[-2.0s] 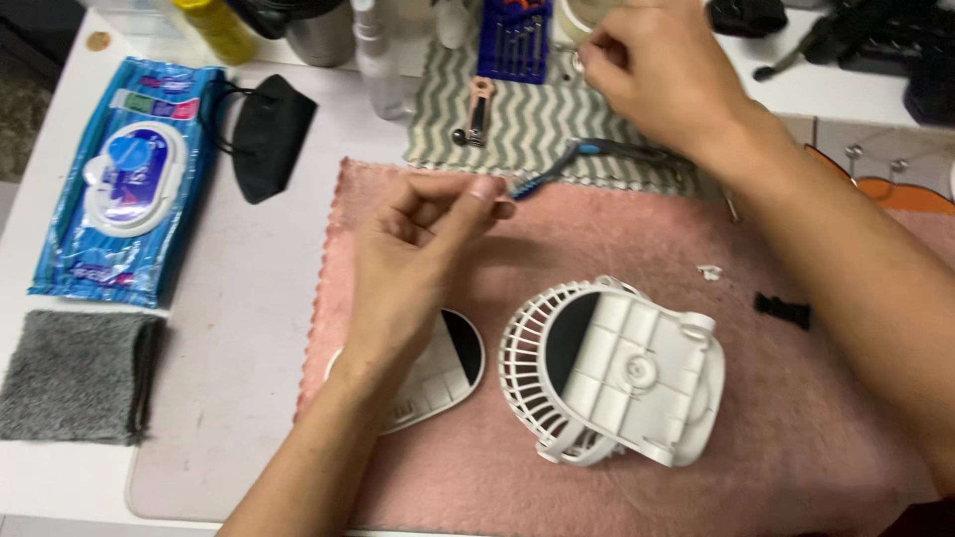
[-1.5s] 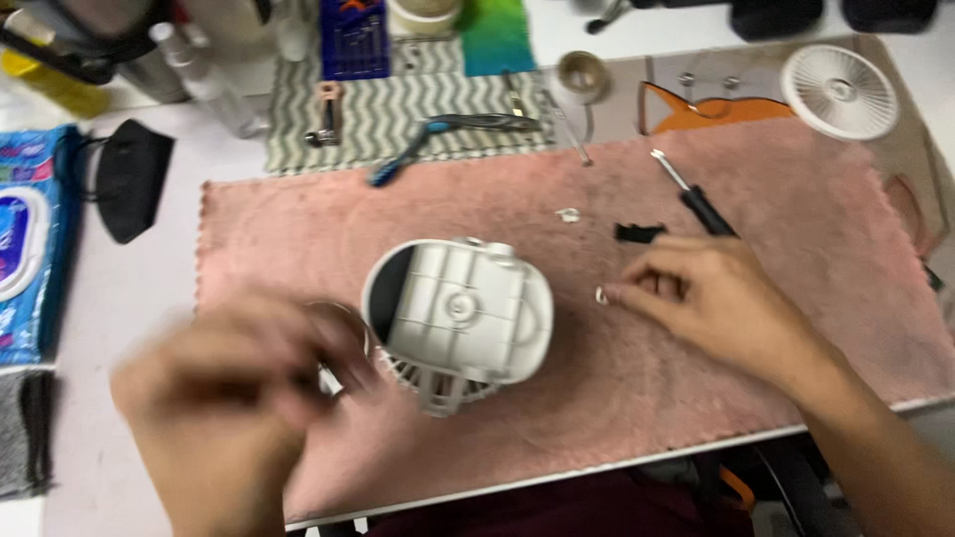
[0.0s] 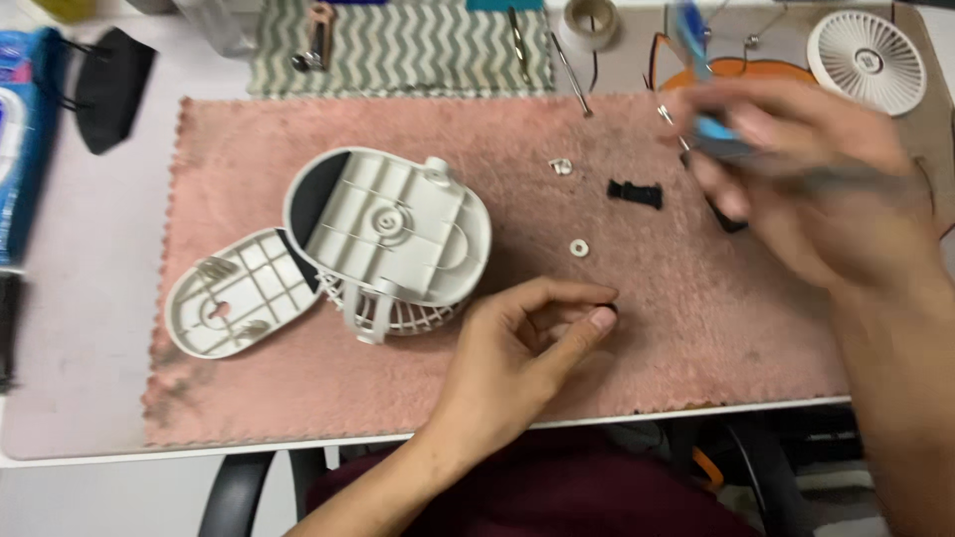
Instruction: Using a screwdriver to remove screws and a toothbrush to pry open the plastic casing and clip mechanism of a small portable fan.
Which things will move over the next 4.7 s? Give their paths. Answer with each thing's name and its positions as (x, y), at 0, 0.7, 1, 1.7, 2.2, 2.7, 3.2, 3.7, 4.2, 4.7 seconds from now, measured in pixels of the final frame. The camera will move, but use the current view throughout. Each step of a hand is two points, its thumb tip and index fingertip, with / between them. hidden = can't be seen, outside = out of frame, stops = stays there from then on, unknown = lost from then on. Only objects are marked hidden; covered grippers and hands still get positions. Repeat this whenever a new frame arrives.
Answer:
blue and grey toothbrush: (731, 145) (795, 402) (795, 407) (760, 413) (746, 428) (766, 376) (762, 355) (744, 359) (740, 370) (786, 378)
black rubber washer: (610, 309) (638, 311) (636, 309) (631, 313) (620, 309) (555, 284) (478, 254) (385, 217) (395, 218) (398, 217)
left hand: (605, 325)/(614, 305) (634, 332)/(630, 298) (630, 329)/(628, 299) (626, 339)/(632, 307) (620, 336)/(627, 303) (412, 240)/(409, 218) (367, 255)/(377, 233) (305, 258)/(383, 233) (372, 223)/(371, 226) (506, 288)/(502, 302)
right hand: (719, 137)/(688, 107) (716, 335)/(694, 352) (719, 331)/(697, 346) (694, 346)/(674, 354) (685, 350)/(667, 342) (713, 313)/(693, 334) (717, 309)/(691, 332) (700, 317)/(681, 331) (688, 326)/(672, 340) (735, 322)/(715, 335)

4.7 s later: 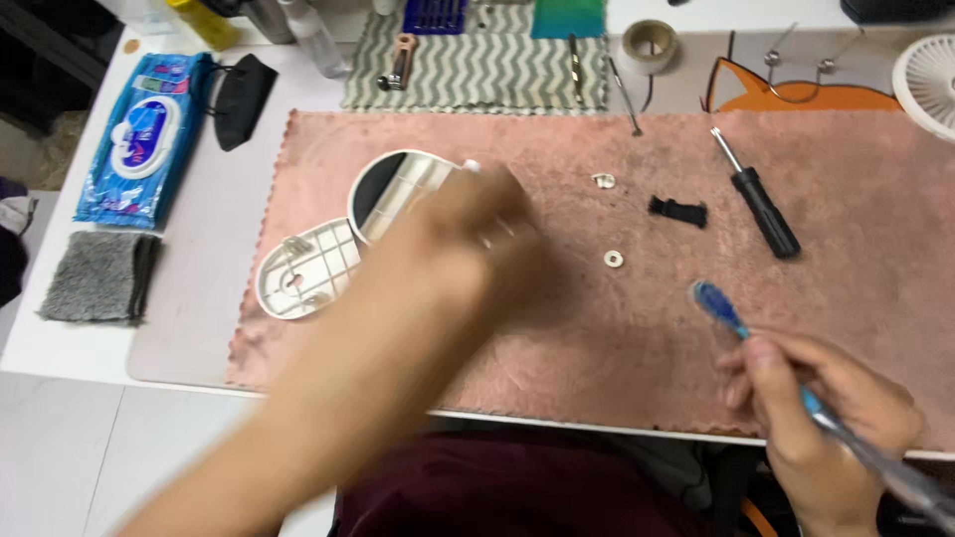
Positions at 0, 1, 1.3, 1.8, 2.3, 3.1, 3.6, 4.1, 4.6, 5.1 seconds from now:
blue and grey toothbrush: (818, 410) (817, 434) (839, 440) (822, 433) (846, 424) (787, 428) (824, 370) (674, 298) (663, 279) (663, 279)
white plastic washer: (613, 260) (673, 309) (671, 327) (646, 323) (634, 327) (621, 341) (606, 348) (460, 310) (404, 248) (425, 194)
left hand: (507, 274)/(501, 285) (671, 331)/(685, 299) (669, 343)/(686, 317) (653, 338)/(668, 321) (638, 340)/(644, 323) (645, 366)/(644, 331) (616, 371)/(627, 333) (459, 351)/(435, 293) (393, 270)/(362, 171) (384, 284)/(342, 189)
right hand: (758, 342)/(737, 354) (749, 354)/(722, 364) (749, 367)/(724, 385) (728, 368)/(710, 378) (750, 362)/(730, 383) (700, 375)/(680, 383) (746, 310)/(731, 302) (700, 292)/(622, 250) (447, 254)/(429, 239) (411, 199)/(411, 189)

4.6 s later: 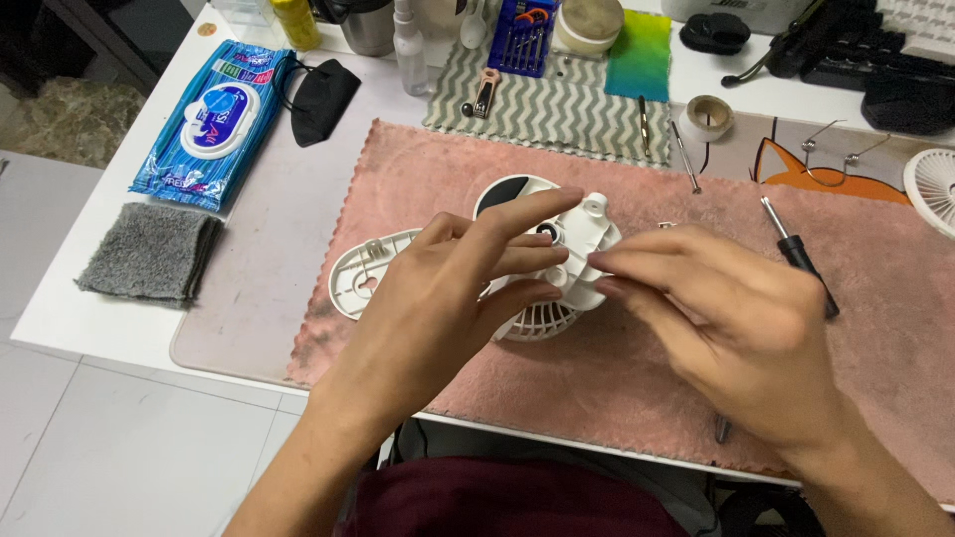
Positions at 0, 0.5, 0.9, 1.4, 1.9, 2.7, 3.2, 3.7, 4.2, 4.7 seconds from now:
blue and grey toothbrush: (724, 418) (724, 418) (724, 418) (724, 418) (724, 418) (724, 418) (724, 418) (724, 418) (724, 418) (778, 307)
white plastic washer: (555, 276) (552, 227) (541, 236) stops
small metal screw: hidden hidden hidden hidden hidden hidden hidden hidden (769, 244) (782, 350)
left hand: (555, 295)/(567, 206) (535, 306)/(514, 216) (518, 291)/(503, 234) (518, 289)/(507, 237) (535, 297)/(530, 227) (519, 279)/(508, 193) (425, 267)/(413, 269) (424, 179)/(425, 170) (785, 228)/(798, 208) (788, 371)/(783, 354)
right hand: (611, 288)/(600, 272) (558, 233)/(554, 223) (541, 237)/(548, 236) (536, 239)/(556, 244) (546, 230)/(549, 237) (645, 88)/(645, 84) (570, 59)/(568, 51) (583, 58)/(588, 65) (778, 273)/(780, 289) (781, 372)/(745, 344)

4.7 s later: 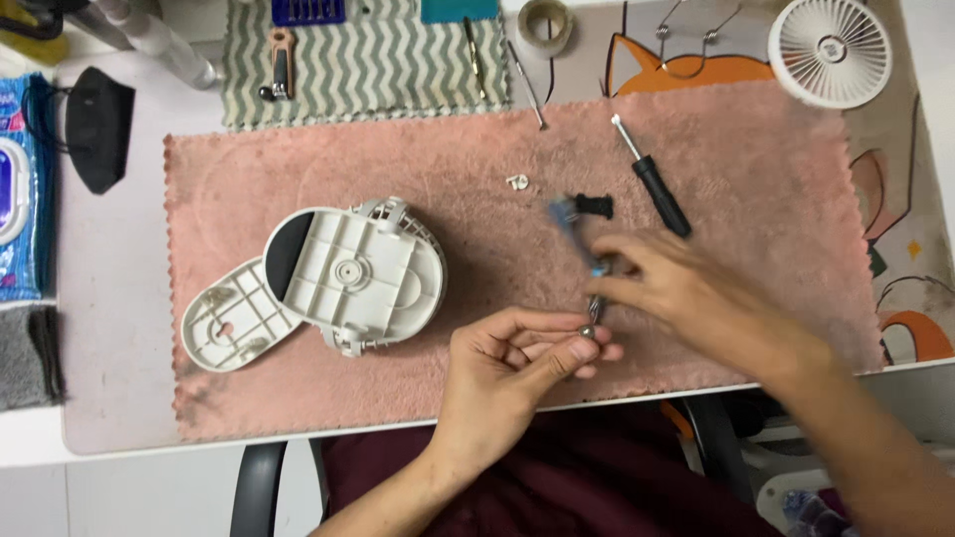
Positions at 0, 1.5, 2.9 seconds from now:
blue and grey toothbrush: (597, 272) (734, 289) (597, 285)
small metal screw: (586, 331) (561, 262) hidden
left hand: (589, 354)/(589, 332) (554, 279)/(556, 265) (451, 403)/(457, 375)
right hand: (621, 318)/(587, 298) (655, 283)/(670, 280) (604, 258)/(553, 248)

